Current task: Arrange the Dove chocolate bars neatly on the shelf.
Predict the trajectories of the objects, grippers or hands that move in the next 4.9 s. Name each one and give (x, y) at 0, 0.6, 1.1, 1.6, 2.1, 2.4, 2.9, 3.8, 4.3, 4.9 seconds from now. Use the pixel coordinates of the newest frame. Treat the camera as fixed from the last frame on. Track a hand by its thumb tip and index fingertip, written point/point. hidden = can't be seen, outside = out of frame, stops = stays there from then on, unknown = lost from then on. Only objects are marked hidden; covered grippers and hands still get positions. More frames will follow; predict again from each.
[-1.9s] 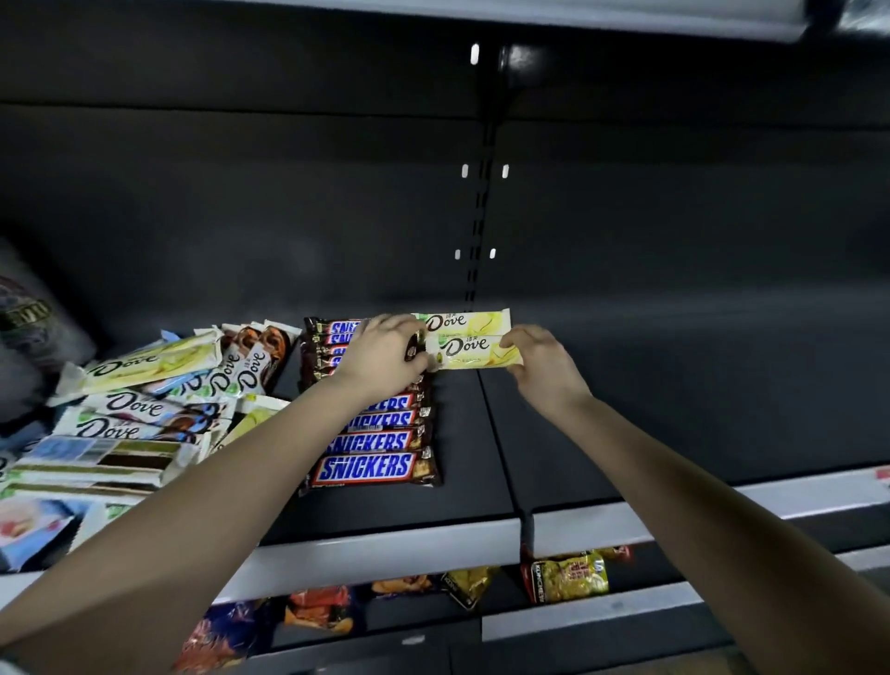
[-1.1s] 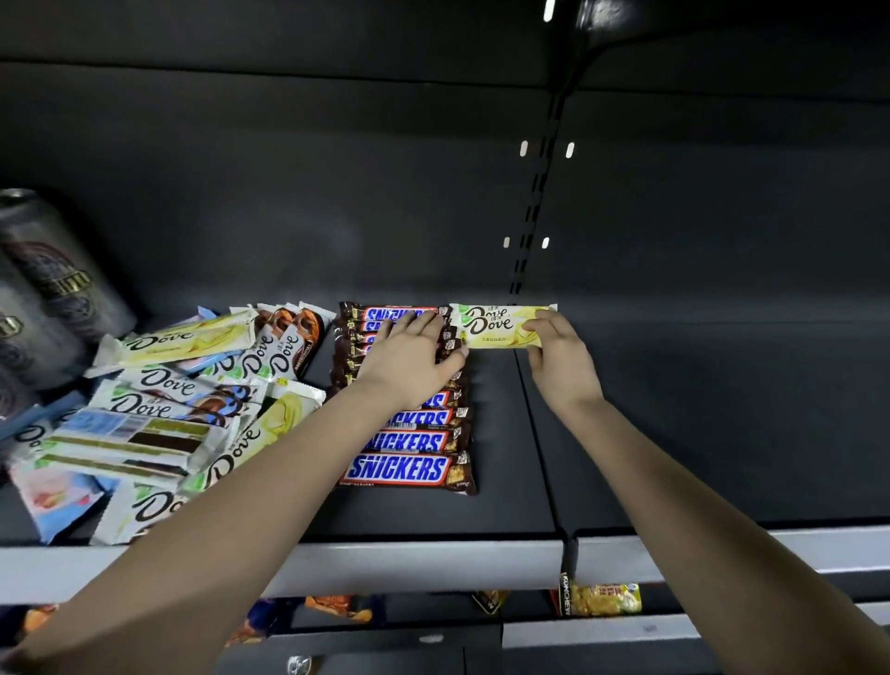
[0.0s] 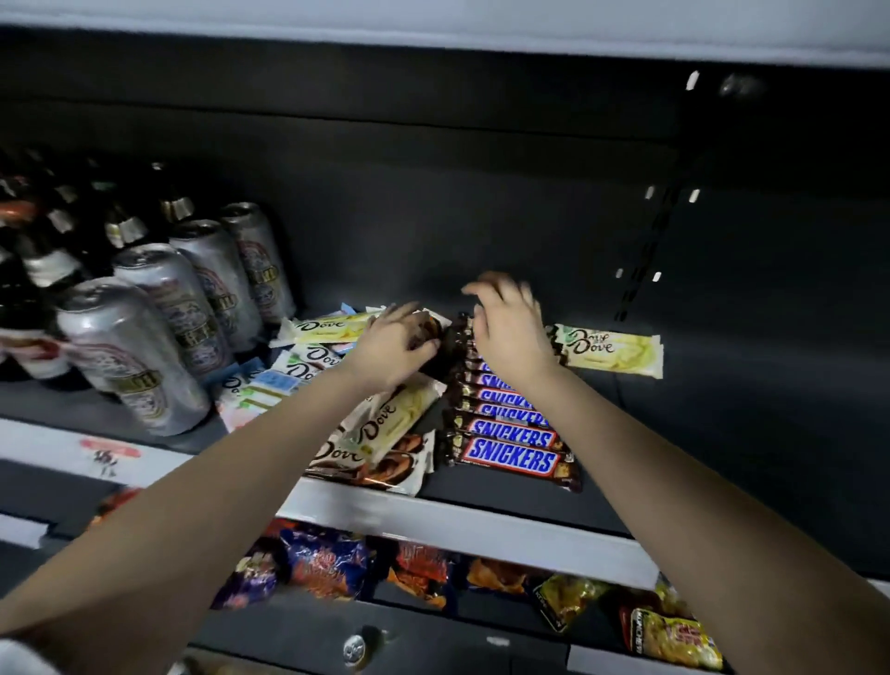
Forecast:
yellow Dove chocolate bar: (331, 328) (331, 328) (327, 331) (351, 309) (529, 324) (616, 344) (630, 388) (604, 360) (608, 360) (616, 364)
left hand: (442, 342)/(425, 314) (309, 353)/(305, 316) (302, 356)/(302, 330) (332, 328)/(319, 277) (504, 335)/(492, 291) (595, 356)/(586, 312) (569, 351)/(569, 321) (543, 357)/(541, 334) (542, 357)/(540, 331) (427, 346)/(427, 318)
right hand: (479, 310)/(466, 287) (354, 321)/(344, 300) (356, 342)/(346, 312) (386, 328)/(373, 282) (547, 342)/(557, 291) (644, 372)/(658, 329) (662, 407)/(666, 367) (630, 375)/(623, 343) (619, 368)/(616, 324) (475, 331)/(470, 307)

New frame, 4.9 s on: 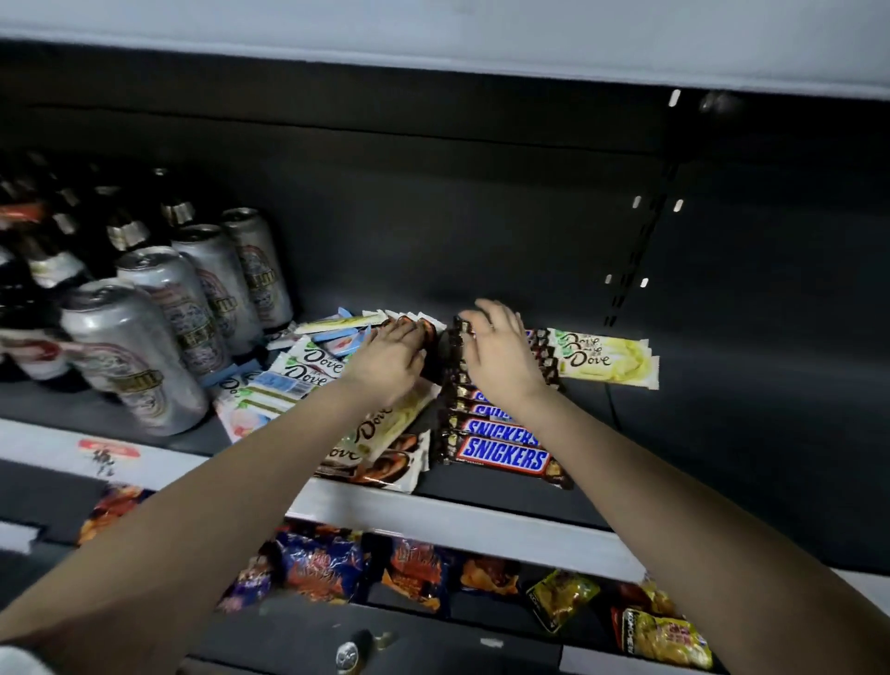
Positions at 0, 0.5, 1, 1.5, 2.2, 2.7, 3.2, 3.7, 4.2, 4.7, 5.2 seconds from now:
yellow Dove chocolate bar: (388, 419) (388, 419) (387, 417) (360, 398) (355, 419) (469, 440) (562, 440) (609, 411) (609, 392) (600, 376) (597, 375)
left hand: (423, 348)/(422, 322) (364, 387)/(360, 362) (389, 442)/(370, 408) (356, 434)/(327, 387) (321, 466)/(334, 403) (433, 476)/(439, 414) (524, 462)/(532, 410) (582, 431)/(577, 387) (567, 380)/(547, 344) (553, 382)/(531, 346) (553, 382)/(533, 347)
right hand: (469, 334)/(465, 310) (394, 357)/(386, 334) (410, 395)/(393, 374) (381, 412)/(371, 364) (375, 440)/(384, 384) (501, 472)/(505, 417) (598, 473)/(601, 418) (647, 436)/(642, 389) (649, 412)/(639, 371) (644, 400)/(623, 360) (632, 392)/(624, 358)

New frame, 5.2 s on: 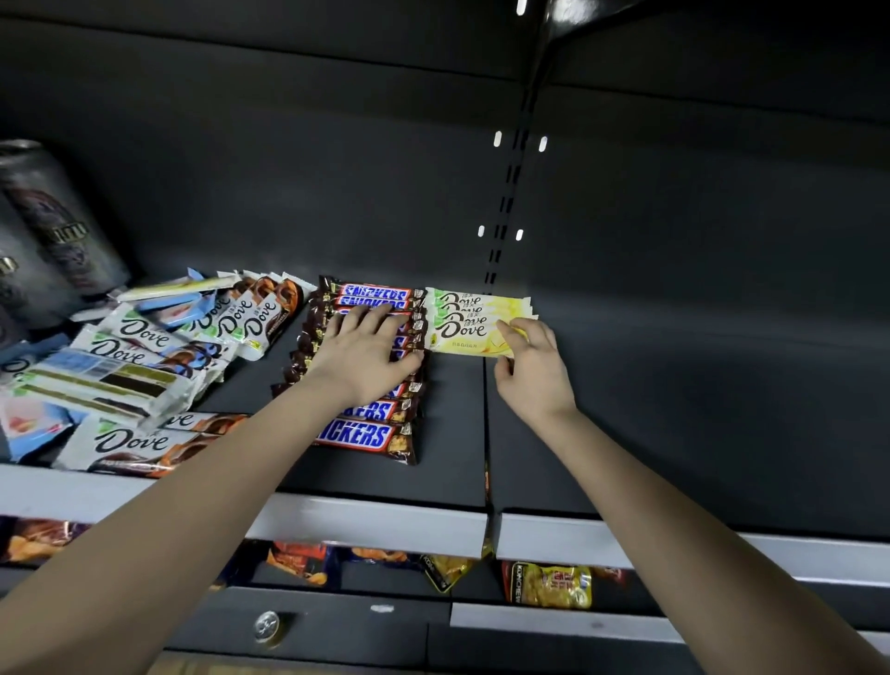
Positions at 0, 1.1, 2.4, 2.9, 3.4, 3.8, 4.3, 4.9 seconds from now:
yellow Dove chocolate bar: (178, 288) (178, 288) (178, 288) (173, 282) (172, 295) (200, 292) (360, 300) (479, 350)
left hand: (420, 347)/(405, 309) (243, 328)/(241, 286) (128, 326)/(145, 299) (129, 325)/(148, 301) (126, 321)/(119, 274) (161, 296)/(162, 243) (330, 311)/(331, 262) (439, 354)/(452, 306)
right hand: (509, 355)/(504, 318) (277, 298)/(277, 274) (171, 304)/(182, 266) (172, 304)/(205, 283) (189, 318)/(194, 275) (209, 317)/(208, 264) (389, 327)/(391, 285) (516, 373)/(512, 334)

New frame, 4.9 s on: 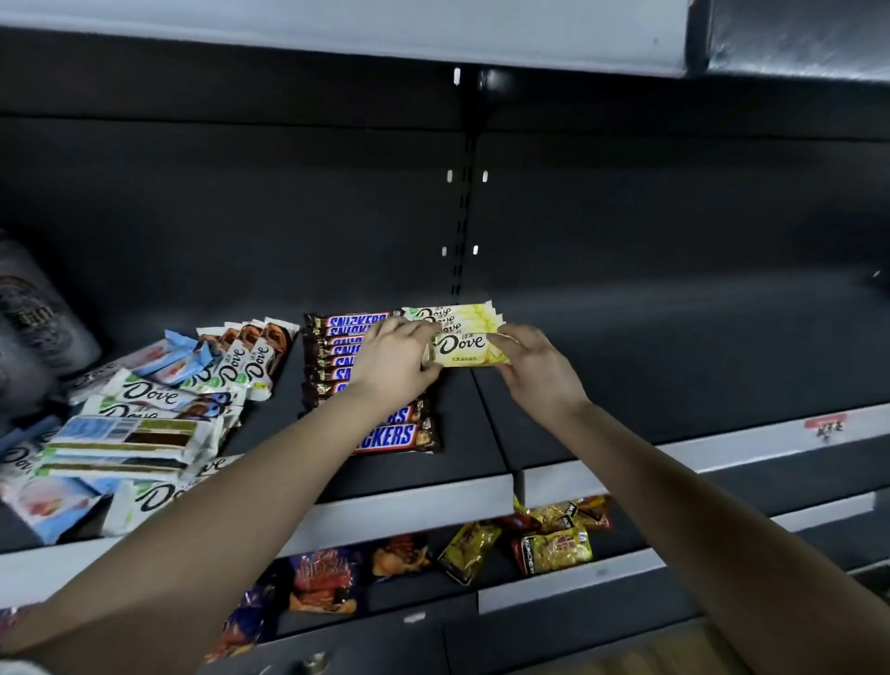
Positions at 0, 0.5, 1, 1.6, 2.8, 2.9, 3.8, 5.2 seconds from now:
white, blue and brown Dove chocolate bar: (150, 413) (150, 413) (150, 413) (150, 413) hidden hidden hidden (173, 402)
left hand: (437, 357)/(438, 316) (430, 363)/(399, 330) (428, 363)/(399, 330) (428, 363)/(400, 331) (238, 384)/(224, 354) (191, 398)/(186, 370) (106, 455)/(99, 411) (148, 432)/(128, 385)
right hand: (503, 360)/(491, 330) (499, 366)/(478, 346) (489, 360)/(467, 343) (484, 358)/(474, 341) (260, 347)/(251, 325) (225, 357)/(219, 334) (165, 446)/(153, 419) (216, 403)/(192, 359)

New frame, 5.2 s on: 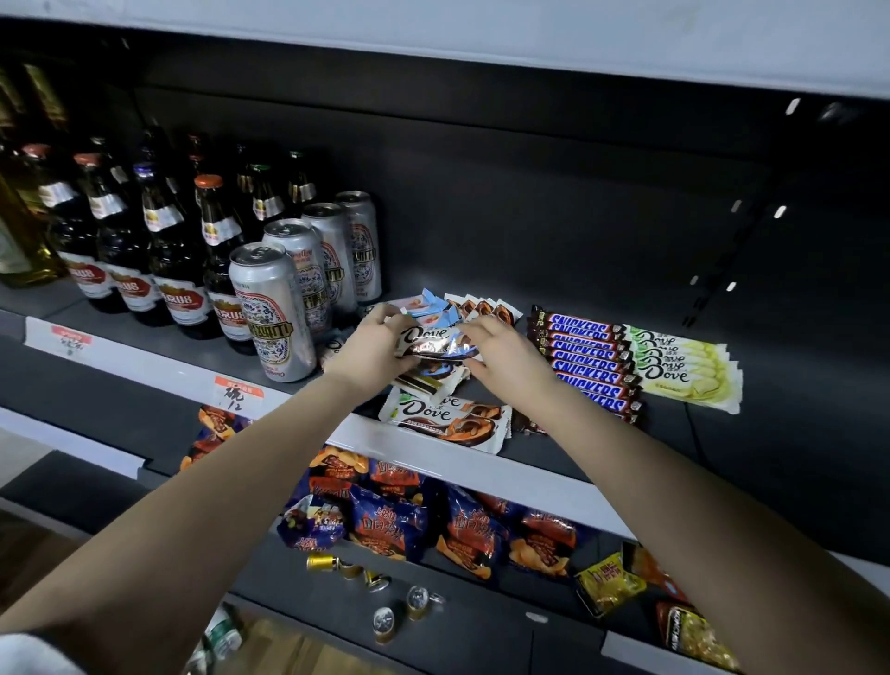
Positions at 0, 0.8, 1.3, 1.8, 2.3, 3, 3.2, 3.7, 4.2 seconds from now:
white, blue and brown Dove chocolate bar: (438, 342) (755, 397) (816, 456) (803, 419) (769, 386) (758, 369) (754, 370) (764, 371) (774, 369)
left hand: (417, 358)/(412, 320) (718, 399)/(723, 361) (769, 424)/(762, 390) (783, 437)/(745, 390) (786, 427)/(760, 373) (751, 404)/(751, 384) stops
right hand: (468, 353)/(459, 314) (802, 426)/(804, 382) (884, 497)/(880, 455) (882, 465)/(857, 415) (844, 431)/(817, 380) (819, 405)/(788, 361) (810, 398)/(787, 363) (790, 388)/(775, 379) (772, 384)/(778, 411)

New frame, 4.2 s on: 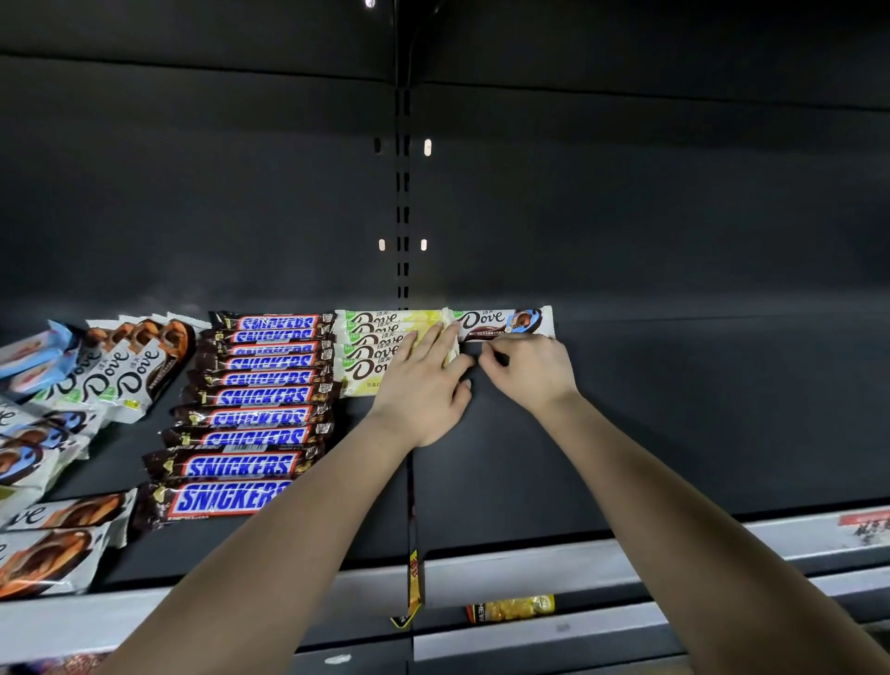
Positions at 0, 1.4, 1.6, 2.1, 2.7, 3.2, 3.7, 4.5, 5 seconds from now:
white, blue and brown Dove chocolate bar: (20, 413) (20, 413) (20, 413) (20, 413) (12, 407) (45, 360) (251, 340) (504, 355) (516, 373)
left hand: (468, 374)/(471, 351) (198, 365)/(165, 308) (84, 389)/(52, 332) outside outside outside (201, 365)/(189, 310) (476, 377)/(466, 330) (501, 393)/(472, 338)
right hand: (490, 345)/(502, 372) (215, 336)/(226, 300) (106, 357)/(122, 317) outside outside (28, 361)/outside (249, 371)/(254, 315) (541, 384)/(542, 338) (559, 389)/(554, 357)

